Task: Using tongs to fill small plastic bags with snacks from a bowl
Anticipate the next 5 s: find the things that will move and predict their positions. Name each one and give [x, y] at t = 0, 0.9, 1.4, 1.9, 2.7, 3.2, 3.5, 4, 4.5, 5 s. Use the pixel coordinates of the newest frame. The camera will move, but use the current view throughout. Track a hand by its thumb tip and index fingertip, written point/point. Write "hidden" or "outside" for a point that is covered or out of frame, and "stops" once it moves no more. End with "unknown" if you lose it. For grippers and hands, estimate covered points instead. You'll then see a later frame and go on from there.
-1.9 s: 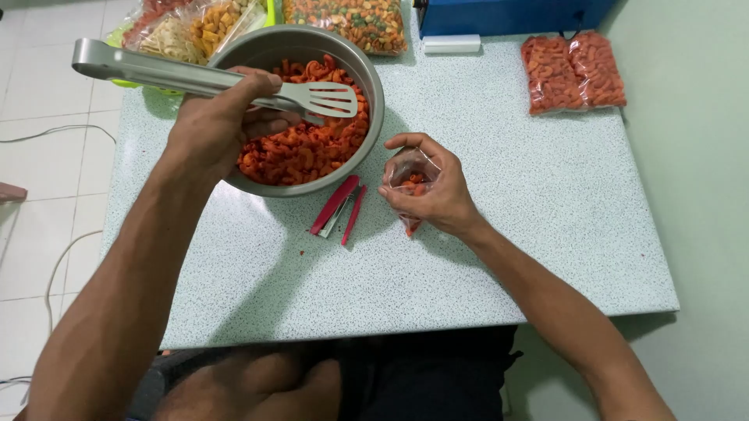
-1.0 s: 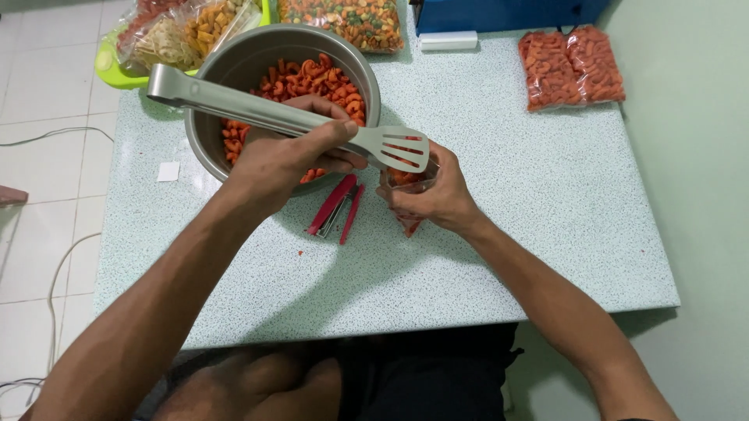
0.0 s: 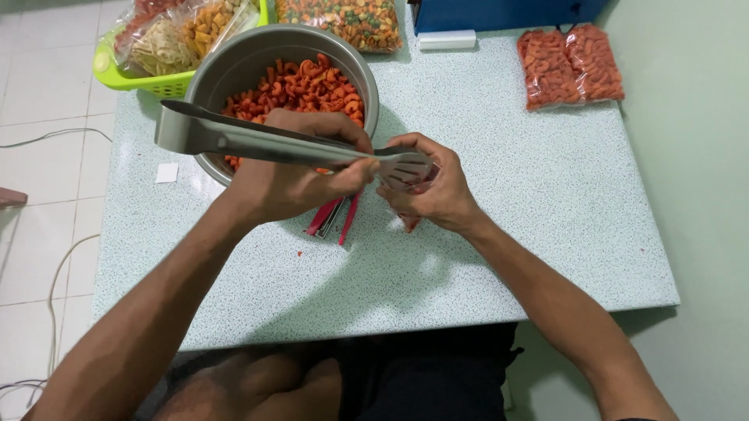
metal tongs: [293, 147] [289, 68] [286, 80] stops
small open plastic bag of red snacks: [412, 189] [430, 167] [451, 155] [436, 164] [422, 171] [435, 149] [435, 151] [429, 163] [419, 163] [424, 167]
left hand: [372, 164]/[371, 157] [309, 79]/[270, 90] [396, 177]/[373, 182] [439, 201]/[423, 191] [412, 204]/[414, 209] [420, 180]/[421, 197] [418, 183]/[416, 211] [422, 203]/[422, 197] [418, 204]/[415, 206] [417, 199]/[412, 201]
right hand: [381, 196]/[385, 153] [403, 161]/[414, 126] [435, 128]/[456, 98] [430, 134]/[447, 101] [428, 189]/[426, 137] [434, 177]/[438, 143] [436, 176]/[440, 128] [433, 185]/[437, 140] [430, 191]/[434, 145] [433, 195]/[437, 150]

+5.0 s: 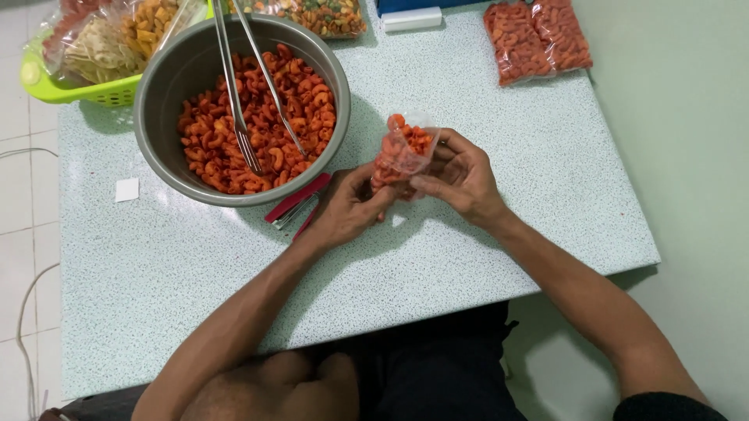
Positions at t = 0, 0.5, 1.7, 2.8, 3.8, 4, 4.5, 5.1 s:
small open plastic bag of red snacks: [403, 157] [406, 158] [406, 174] [409, 169] [407, 175] [410, 174] [406, 165] [405, 158]
left hand: [399, 190]/[394, 193] [399, 188]/[399, 189] [417, 189]/[409, 196] [405, 194]/[395, 188] [411, 189]/[404, 195] [409, 206]/[403, 193] [408, 203]/[405, 183] [406, 202]/[404, 185]
right hand: [415, 184]/[415, 137] [410, 186]/[414, 140] [417, 181]/[414, 142] [413, 184]/[411, 138] [410, 186]/[409, 135] [416, 179]/[419, 135] [422, 167]/[408, 149] [416, 172]/[404, 155]

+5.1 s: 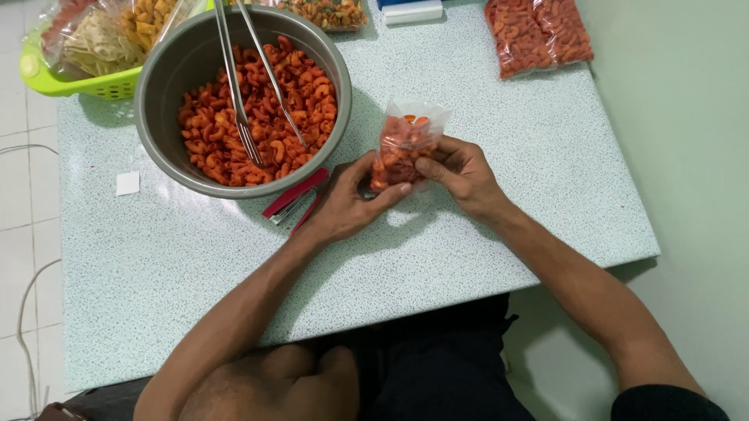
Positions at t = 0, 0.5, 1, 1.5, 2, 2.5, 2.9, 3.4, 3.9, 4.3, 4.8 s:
small open plastic bag of red snacks: [406, 147] [411, 148] [413, 148] [410, 150] [411, 150] [413, 158] [406, 166] [411, 168] [413, 172] [412, 173] [409, 158]
left hand: [407, 192]/[405, 175] [414, 192]/[404, 181] [412, 215]/[400, 171] [415, 201]/[413, 187] [411, 196]/[407, 191] [415, 185]/[410, 181] [411, 184]/[408, 189] [414, 199]/[410, 181] [413, 202]/[405, 184] [413, 206]/[403, 187] [408, 197]/[410, 174]
right hand: [417, 161]/[405, 144] [430, 147]/[421, 131] [427, 156]/[429, 128] [428, 156]/[427, 132] [424, 156]/[418, 141] [415, 176]/[422, 136] [413, 170]/[407, 144] [410, 171]/[405, 148] [420, 159]/[407, 151] [423, 154]/[407, 160] [406, 189]/[399, 169]

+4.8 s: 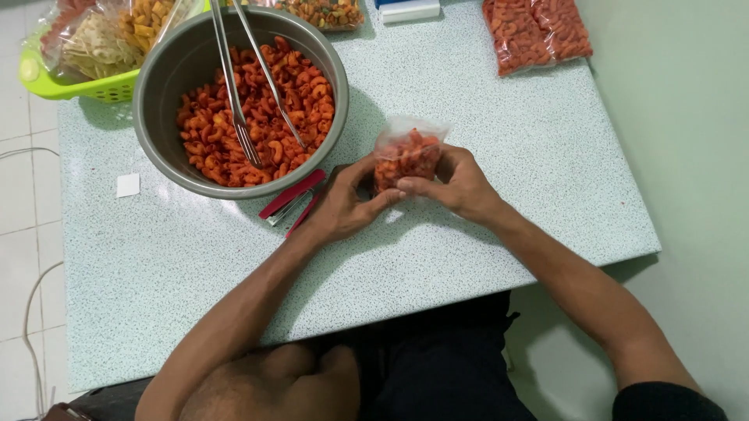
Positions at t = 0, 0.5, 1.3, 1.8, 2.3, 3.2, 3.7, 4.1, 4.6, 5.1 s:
small open plastic bag of red snacks: [407, 157] [421, 144] [416, 144] [417, 153] [422, 163] [419, 150] [417, 152] [416, 148] [424, 146] [426, 144]
left hand: [406, 195]/[408, 172] [409, 192]/[404, 188] [415, 188]/[409, 193] [412, 197]/[410, 195] [414, 198]/[406, 199] [409, 191]/[404, 191] [417, 196]/[414, 189] [409, 193]/[408, 195] [408, 200]/[401, 201] [400, 171]/[399, 200]
right hand: [404, 188]/[398, 167] [414, 173]/[411, 154] [408, 174]/[404, 163] [413, 176]/[412, 159] [443, 144]/[426, 165] [410, 165]/[399, 169] [416, 163]/[410, 167] [406, 187]/[405, 159] [410, 181]/[412, 162] [418, 152]/[406, 134]

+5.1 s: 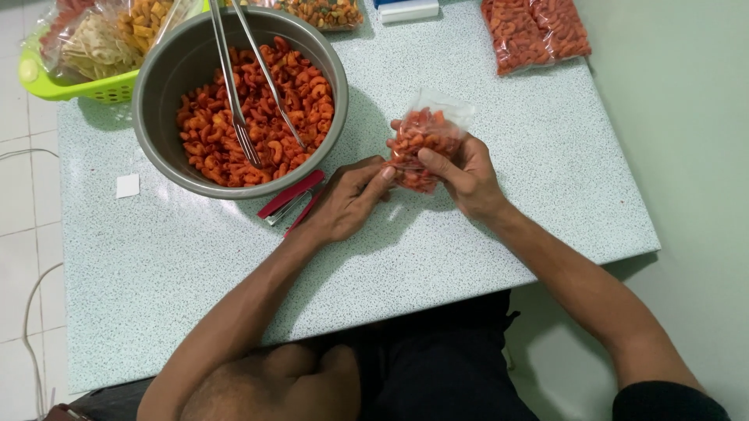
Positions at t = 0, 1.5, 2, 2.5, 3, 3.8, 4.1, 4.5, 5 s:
small open plastic bag of red snacks: [425, 143] [414, 166] [423, 171] [422, 161] [423, 160] [430, 156] stops
left hand: [399, 170]/[398, 199] [409, 204]/[410, 192] [409, 195]/[409, 200] [408, 186]/[408, 190] [416, 202]/[407, 199] [409, 201]/[407, 197] [408, 199]/[408, 194] [407, 199]/[409, 194] [410, 198]/[408, 183]
right hand: [417, 151]/[405, 133] [413, 164]/[399, 144] [431, 152]/[419, 152] [420, 161]/[405, 161] [440, 142]/[414, 150] [454, 140]/[425, 145] [454, 131]/[420, 145] [448, 136]/[423, 130] [453, 138]/[416, 129]

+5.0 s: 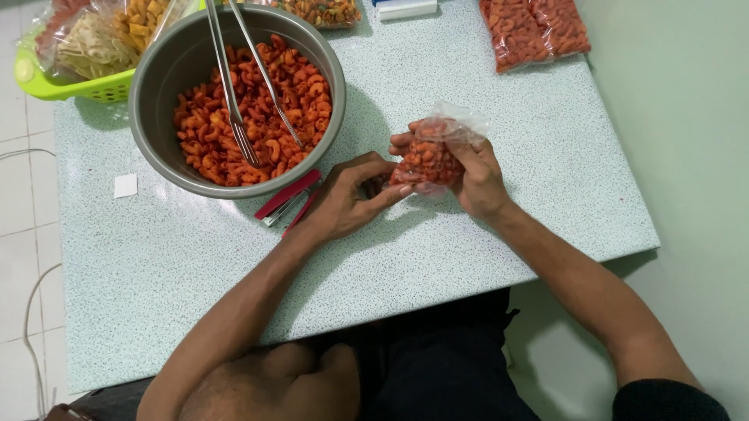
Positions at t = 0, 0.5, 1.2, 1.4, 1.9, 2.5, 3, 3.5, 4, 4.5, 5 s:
small open plastic bag of red snacks: [432, 153] [416, 149] [409, 162] [411, 165] [409, 164] [414, 164] [416, 160] [427, 152] [446, 152] [429, 161] [439, 155]
left hand: [409, 197]/[406, 182] [394, 175]/[398, 173] [412, 206]/[406, 192] [417, 219]/[408, 199] [412, 208]/[402, 203] [413, 208]/[405, 205] [413, 202]/[406, 199] [409, 207]/[408, 190] [408, 211]/[407, 166] [402, 184]/[408, 181] [391, 179]/[389, 171]
right hand: [451, 136]/[414, 127] [413, 174]/[399, 146] [405, 179]/[397, 156] [407, 177]/[389, 139] [416, 167]/[396, 147] [408, 176]/[395, 155] [418, 160]/[403, 146] [411, 166]/[405, 148] [409, 178]/[414, 149] [403, 196]/[398, 140] [416, 156]/[408, 138]

